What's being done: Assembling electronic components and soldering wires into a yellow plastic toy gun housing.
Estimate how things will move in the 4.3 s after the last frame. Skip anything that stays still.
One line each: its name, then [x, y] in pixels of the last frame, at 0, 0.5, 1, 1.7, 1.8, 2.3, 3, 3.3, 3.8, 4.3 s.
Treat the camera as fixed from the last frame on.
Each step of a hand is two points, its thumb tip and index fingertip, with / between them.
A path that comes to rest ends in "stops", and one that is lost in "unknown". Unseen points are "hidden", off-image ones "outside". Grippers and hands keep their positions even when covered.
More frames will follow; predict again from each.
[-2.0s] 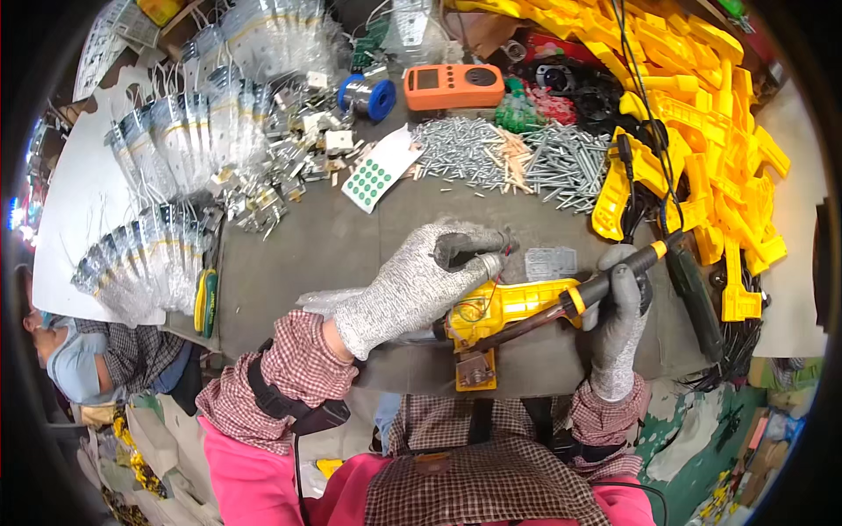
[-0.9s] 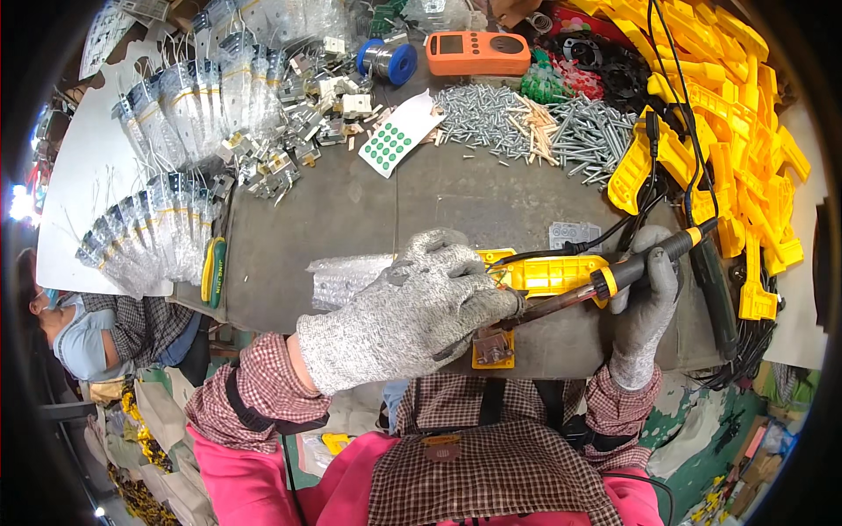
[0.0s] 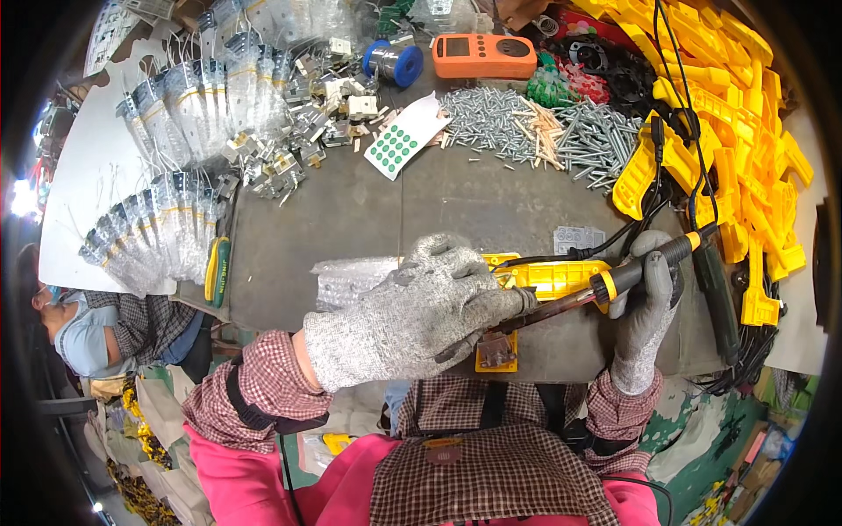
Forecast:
black and yellow soldering iron: [605, 285] [602, 289] [603, 289] [655, 303] [699, 290] [579, 41] [559, 43] stops
left hand: [471, 333]/[522, 304] [469, 345]/[517, 305] [463, 347]/[520, 308] [477, 341]/[521, 318] [473, 347]/[523, 321] [481, 342]/[529, 320] [480, 346]/[518, 328] [472, 342]/[510, 324] [462, 347]/[513, 320] [457, 343]/[493, 322]
right hand: [656, 250]/[635, 247] [653, 253]/[634, 247] [654, 254]/[635, 250] [715, 274]/[699, 259] [732, 279]/[748, 258] [578, 59]/[579, 35] [554, 342]/[553, 318] [506, 376]/[501, 337] [505, 381]/[486, 340] [505, 376]/[492, 341]

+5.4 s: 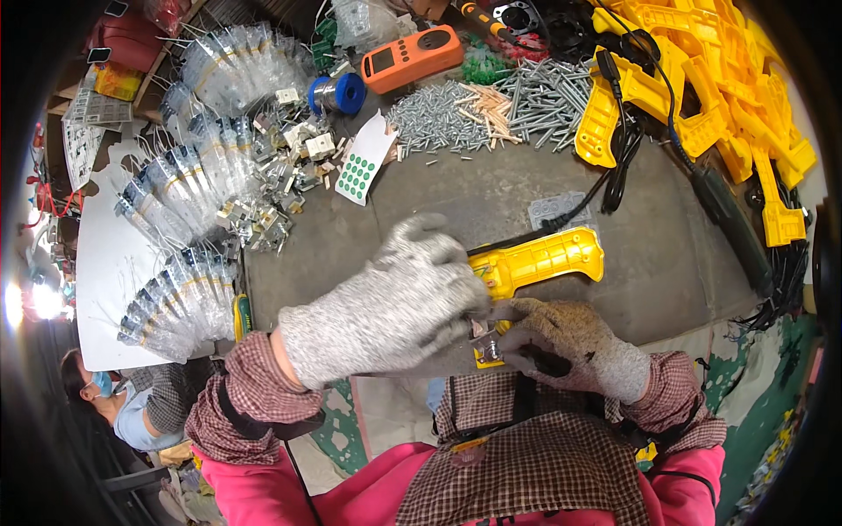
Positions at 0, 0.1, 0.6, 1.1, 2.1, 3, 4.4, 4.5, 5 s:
yellow gun housing with bubble-wrapped metal plate: [488, 272] [488, 272] [488, 272] [488, 272] [461, 281] [482, 273] [456, 253] [452, 255] [452, 246]
black power cord with plug: [622, 146] [622, 146] [622, 146] [622, 146] [622, 146] [635, 105] [543, 135] [542, 137] [540, 150]
left hand: [459, 335]/[475, 324] [461, 338]/[475, 324] [455, 343]/[471, 319] [461, 333]/[467, 318] [472, 290]/[465, 246] [504, 358]/[504, 307] [482, 345]/[481, 307] [481, 346]/[479, 309] [474, 312]/[468, 304]
right hand: [515, 367]/[500, 336] [515, 365]/[499, 334] [517, 366]/[505, 349] [513, 366]/[503, 352] [492, 287]/[484, 255] [622, 60]/[618, 35] [455, 44]/[447, 37] stops

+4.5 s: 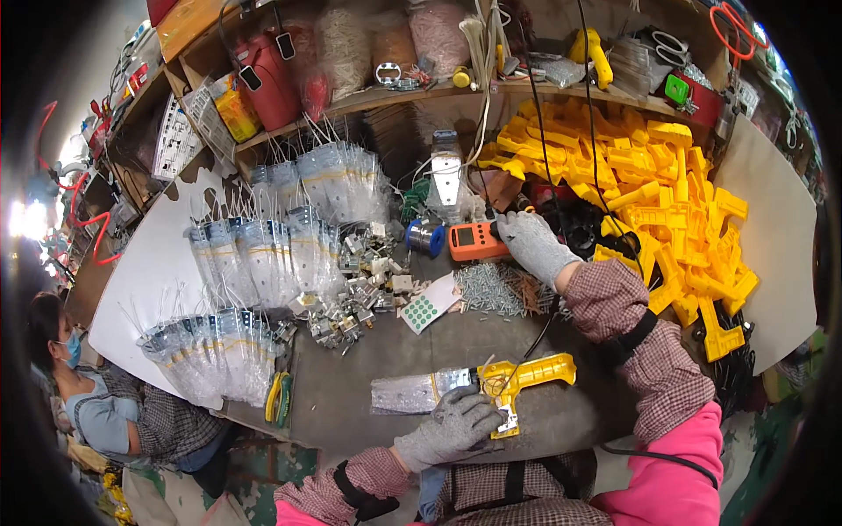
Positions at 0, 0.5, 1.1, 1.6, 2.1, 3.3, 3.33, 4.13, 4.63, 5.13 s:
yellow gun housing with bubble-wrapped metal plate: [487, 381] [489, 373] [479, 378] [490, 388] [496, 385] [508, 386] [511, 385] [505, 391] [507, 394] [495, 390]
black power cord with plug: [554, 309] [549, 315] [538, 322] [560, 309] [570, 299] [636, 318] stops
left hand: [497, 445]/[501, 419] [498, 420]/[493, 415] [494, 428]/[490, 419] [474, 417]/[486, 362] [478, 416]/[481, 360] [555, 423]/[571, 382] [556, 421]/[570, 380] [548, 411]/[560, 384] [510, 373]/[506, 362] [493, 431]/[507, 398]
right hand: [514, 237]/[509, 228] [508, 236]/[505, 225] [504, 238]/[502, 232] [508, 236]/[495, 220] [512, 243]/[487, 225] [606, 383]/[604, 368] [605, 376]/[604, 361] [585, 385]/[584, 364] [569, 381]/[567, 362] [513, 405]/[493, 388]

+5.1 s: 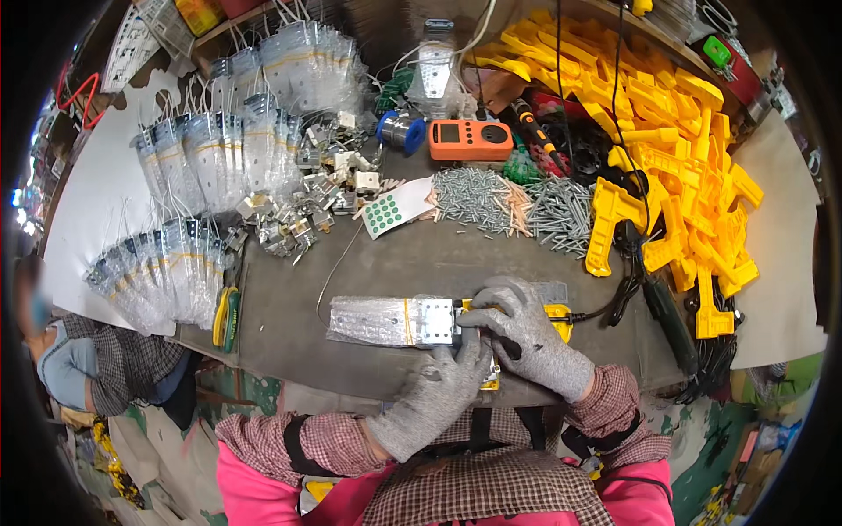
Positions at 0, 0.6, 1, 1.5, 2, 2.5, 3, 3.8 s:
yellow gun housing with bubble-wrapped metal plate: [466, 320] [471, 319] [467, 324] [467, 327] [484, 326] [475, 326] [475, 324] [433, 323]
yellow housing cover half: [610, 213] [610, 213] [610, 213] [606, 210] [663, 214] [654, 305] [505, 328] [496, 338]
left hand: [460, 369]/[480, 332] [464, 368]/[480, 335] [465, 401]/[479, 359] [469, 402]/[481, 360] [482, 403]/[483, 369] [477, 402]/[481, 377] [480, 404]/[477, 381] [512, 416]/[535, 336]
right hand: [486, 341]/[464, 319] [494, 336]/[476, 312] [487, 345]/[471, 324] [597, 225]/[620, 217] [677, 239]/[680, 226] [604, 290]/[605, 272] [518, 378]/[507, 293] [524, 307]/[520, 292]

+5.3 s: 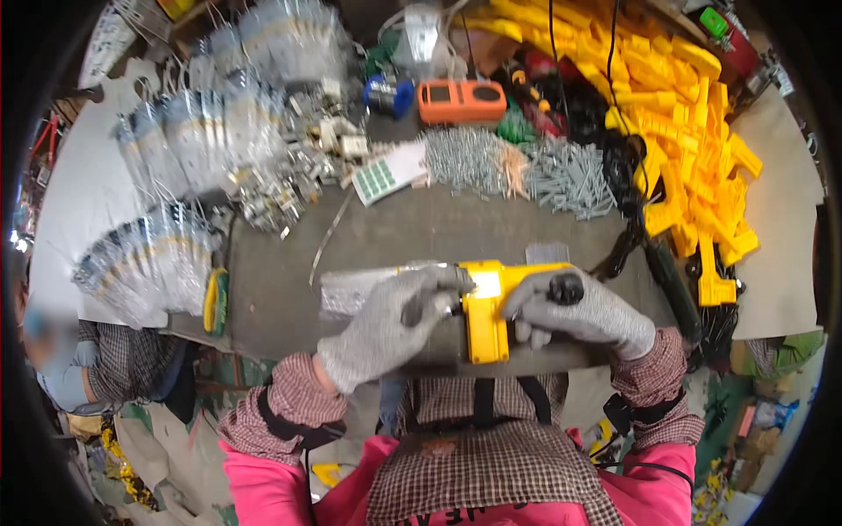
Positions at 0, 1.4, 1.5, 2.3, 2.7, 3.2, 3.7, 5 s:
yellow housing cover half: [488, 296] [481, 295] [481, 295] [487, 320] [478, 299] [482, 299] [480, 297] [474, 308]
left hand: [446, 302]/[461, 282] [438, 213]/[447, 195] [431, 226]/[442, 207] [536, 290]/[558, 268] [484, 212]/[496, 202] [473, 273]/[491, 254] [560, 200]/[564, 194] [508, 291]/[532, 269]
right hand: [525, 306]/[510, 311] [474, 146]/[471, 142] [476, 143]/[473, 138] [585, 293]/[585, 282] [565, 304]/[570, 290] [565, 312]/[566, 292] [593, 216]/[584, 198] [526, 321]/[514, 302]

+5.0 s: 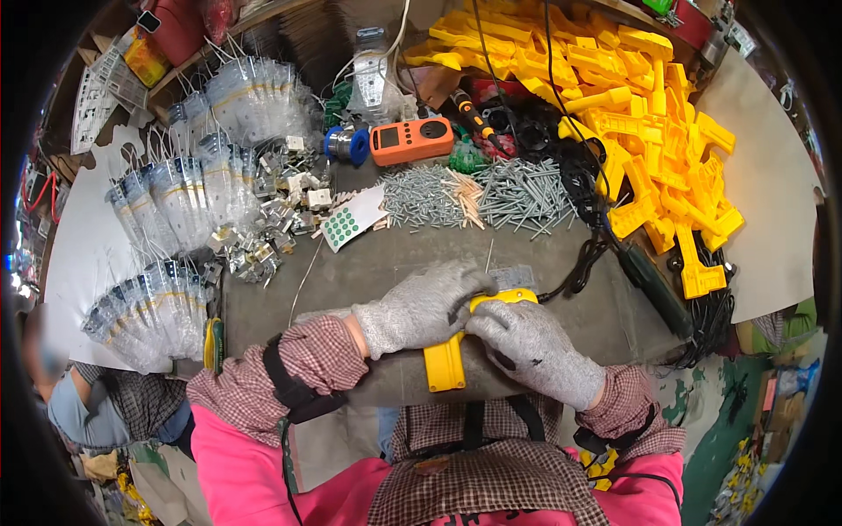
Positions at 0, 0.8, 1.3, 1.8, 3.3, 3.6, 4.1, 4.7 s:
yellow gun housing with bubble-wrapped metal plate: [421, 329] [419, 321] [426, 326] [426, 326] [452, 292] [461, 289] [461, 294] [451, 298]
yellow housing cover half: [447, 334] [458, 325] [463, 336] [468, 341] [504, 335] [514, 339] [545, 297] [504, 342]
dark green electric screwdriver: [654, 288] [643, 266] [653, 247] [651, 298] [566, 412] [569, 416] [571, 392] [579, 413]
left hand: [472, 316]/[494, 292] [483, 332]/[503, 285] [495, 328]/[520, 283] [492, 324]/[522, 283] [502, 313]/[507, 289] [513, 317]/[514, 296] [521, 313]/[512, 298] [506, 319]/[516, 290]
right hand: [491, 343]/[476, 326] [622, 250]/[623, 226] [694, 239]/[650, 181] [612, 307]/[584, 302] [466, 490]/[460, 395] [496, 502]/[448, 408] [479, 417]/[471, 405] [500, 415]/[479, 408]

